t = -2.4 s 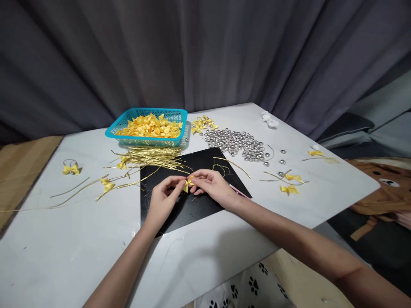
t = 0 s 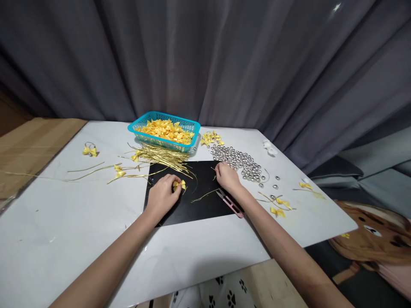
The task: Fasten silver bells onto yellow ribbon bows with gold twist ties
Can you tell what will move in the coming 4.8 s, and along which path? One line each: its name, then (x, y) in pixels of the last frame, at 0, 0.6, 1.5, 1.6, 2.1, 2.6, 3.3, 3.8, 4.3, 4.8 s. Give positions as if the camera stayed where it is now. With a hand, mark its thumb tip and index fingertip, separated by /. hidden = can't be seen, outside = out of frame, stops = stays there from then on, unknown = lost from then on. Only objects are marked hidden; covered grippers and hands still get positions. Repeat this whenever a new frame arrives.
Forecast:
yellow ribbon bow: (180, 185) (180, 185) (180, 185) (180, 185) (181, 184) (181, 185) (192, 183) stops
gold twist tie: (205, 195) (205, 195) (205, 195) (205, 195) (205, 195) (205, 195) (204, 185) (200, 190) (203, 184) (204, 194)
pink thread snips: (231, 204) (231, 204) (238, 187) (236, 185) (244, 198) stops
left hand: (180, 184)/(180, 185) (179, 184)/(180, 186) (180, 184)/(180, 186) (180, 184)/(180, 186) (180, 184)/(181, 184) (180, 185)/(181, 186) (205, 191)/(200, 201) (202, 189)/(192, 201) (196, 187)/(188, 199) (204, 191)/(203, 188)
right hand: (218, 169)/(215, 170) (212, 166)/(211, 168) (237, 195)/(233, 194) (229, 195)/(224, 190) (193, 291)/(183, 239) (200, 298)/(188, 293) (208, 178)/(203, 169) (204, 186)/(201, 173) (214, 178)/(213, 180) (206, 188)/(205, 190)

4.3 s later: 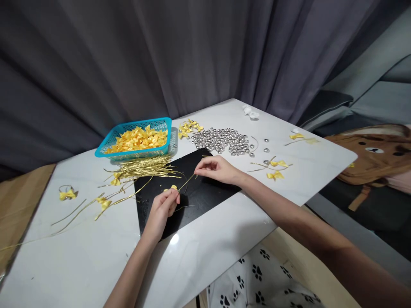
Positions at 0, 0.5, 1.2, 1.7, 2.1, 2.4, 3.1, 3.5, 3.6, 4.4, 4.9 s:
gold twist tie: (186, 183) (190, 193) (185, 188) (186, 196) (182, 193) stops
left hand: (180, 189)/(177, 204) (188, 191)/(191, 185) (186, 190)/(188, 194) (186, 190)/(187, 194) (180, 189)/(182, 188) (184, 191)/(184, 190) (182, 191)/(183, 192) (183, 191)/(183, 192) (183, 191)/(182, 193) (182, 192)/(178, 190) (181, 195)/(183, 192)
right hand: (195, 173)/(196, 174) (190, 186)/(191, 188) (189, 183)/(188, 182) (187, 187)/(189, 189) (186, 192)/(185, 193) (188, 191)/(185, 191) (182, 191)/(180, 190) (183, 190)/(185, 189) (183, 190)/(186, 189) (182, 191)/(185, 192) (183, 192)/(185, 192)

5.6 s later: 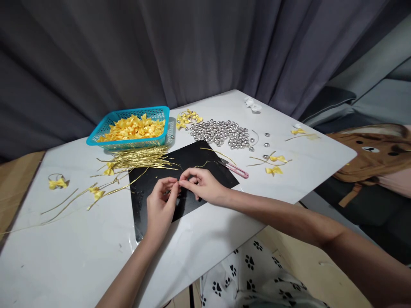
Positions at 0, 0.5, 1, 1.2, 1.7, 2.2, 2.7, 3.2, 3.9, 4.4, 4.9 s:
gold twist tie: (179, 183) (178, 182) (180, 181) (180, 181) (179, 183) (183, 178) (186, 177) (193, 170) (174, 184) (178, 179) (182, 174)
left hand: (178, 184)/(177, 182) (179, 185)/(179, 182) (182, 183)/(183, 185) (182, 182)/(182, 184) (181, 182)/(181, 183) (184, 184)/(182, 181) (188, 185)/(185, 187) (183, 187)/(183, 189) (178, 185)/(178, 178) (178, 182)/(180, 179) (168, 185)/(168, 184)
right hand: (179, 182)/(181, 184) (179, 183)/(181, 184) (180, 180)/(182, 181) (182, 180)/(184, 181) (182, 185)/(178, 184) (186, 171)/(188, 174) (188, 164)/(191, 168) (205, 139)/(209, 143) (185, 192)/(172, 193) (182, 196)/(176, 198) (199, 162)/(190, 156)

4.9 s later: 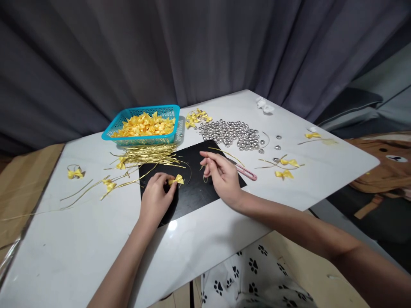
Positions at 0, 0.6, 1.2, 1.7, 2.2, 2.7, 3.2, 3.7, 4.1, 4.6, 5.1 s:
yellow ribbon bow: (177, 180) (187, 182) (183, 189) (186, 180) (183, 177) (186, 177) (187, 178) (187, 179) (187, 179) (187, 178) (185, 176)
gold twist tie: (191, 172) (194, 178) hidden hidden (194, 180) hidden hidden hidden hidden hidden (191, 178)
left hand: (176, 182)/(176, 181) (187, 186)/(182, 180) (186, 185)/(177, 187) (185, 185)/(184, 182) (184, 179)/(183, 179) (188, 179)/(187, 183) stops
right hand: (208, 161)/(199, 155) (194, 172)/(192, 173) (187, 184)/(186, 183) (187, 180)/(188, 179) (204, 162)/(201, 159) (197, 175)/(192, 174) (198, 178)/(192, 177) (198, 177)/(192, 177) (199, 177)/(192, 178) (199, 178)/(192, 178) (199, 184)/(191, 181)

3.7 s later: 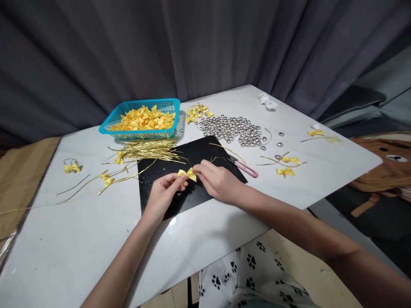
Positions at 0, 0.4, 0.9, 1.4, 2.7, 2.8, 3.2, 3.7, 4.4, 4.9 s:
yellow ribbon bow: (187, 175) (188, 175) (188, 174) (185, 172) (186, 174) (186, 175) (187, 182) (190, 181) (193, 184) (189, 183)
gold twist tie: hidden hidden hidden (191, 174) (190, 175) (190, 176) (192, 183) (193, 182) hidden hidden
left hand: (189, 176)/(188, 180) (188, 176)/(188, 180) (189, 176)/(188, 180) (188, 176)/(186, 179) (187, 178)/(185, 177) (185, 180)/(184, 179) (185, 192)/(188, 189) (186, 192)/(194, 190) (192, 206)/(201, 199) (186, 205)/(195, 197)
right hand: (199, 174)/(192, 173) (199, 174)/(192, 174) (200, 174)/(193, 174) (200, 180)/(191, 177) (198, 179)/(192, 178) (198, 180)/(192, 178) (199, 185)/(194, 184) (194, 186)/(190, 182) (194, 193)/(189, 189) (196, 191)/(189, 195)

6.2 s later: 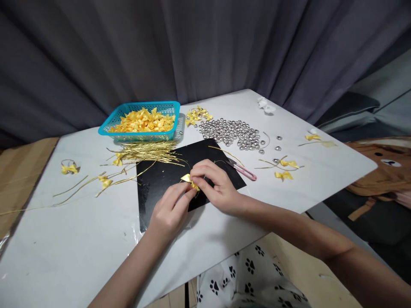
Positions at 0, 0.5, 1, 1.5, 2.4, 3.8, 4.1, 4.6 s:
yellow ribbon bow: (190, 181) (194, 184) (189, 179) (181, 179) (181, 177) (186, 171) (189, 175) (194, 172)
gold twist tie: hidden (199, 169) (204, 162) (200, 172) (189, 176) hidden hidden (207, 166)
left hand: (187, 195)/(197, 192) (190, 193)/(196, 191) (185, 190)/(194, 185) (181, 180)/(180, 176) (181, 178)/(177, 180) (186, 184)/(179, 170) (190, 183)/(192, 181) (191, 182)/(191, 186)
right hand: (195, 176)/(191, 183) (201, 154)/(200, 161) (240, 97)/(231, 110) (210, 143)/(203, 146) (192, 172)/(189, 171) (191, 167)/(188, 171) (183, 177)/(183, 179) (205, 154)/(208, 155)

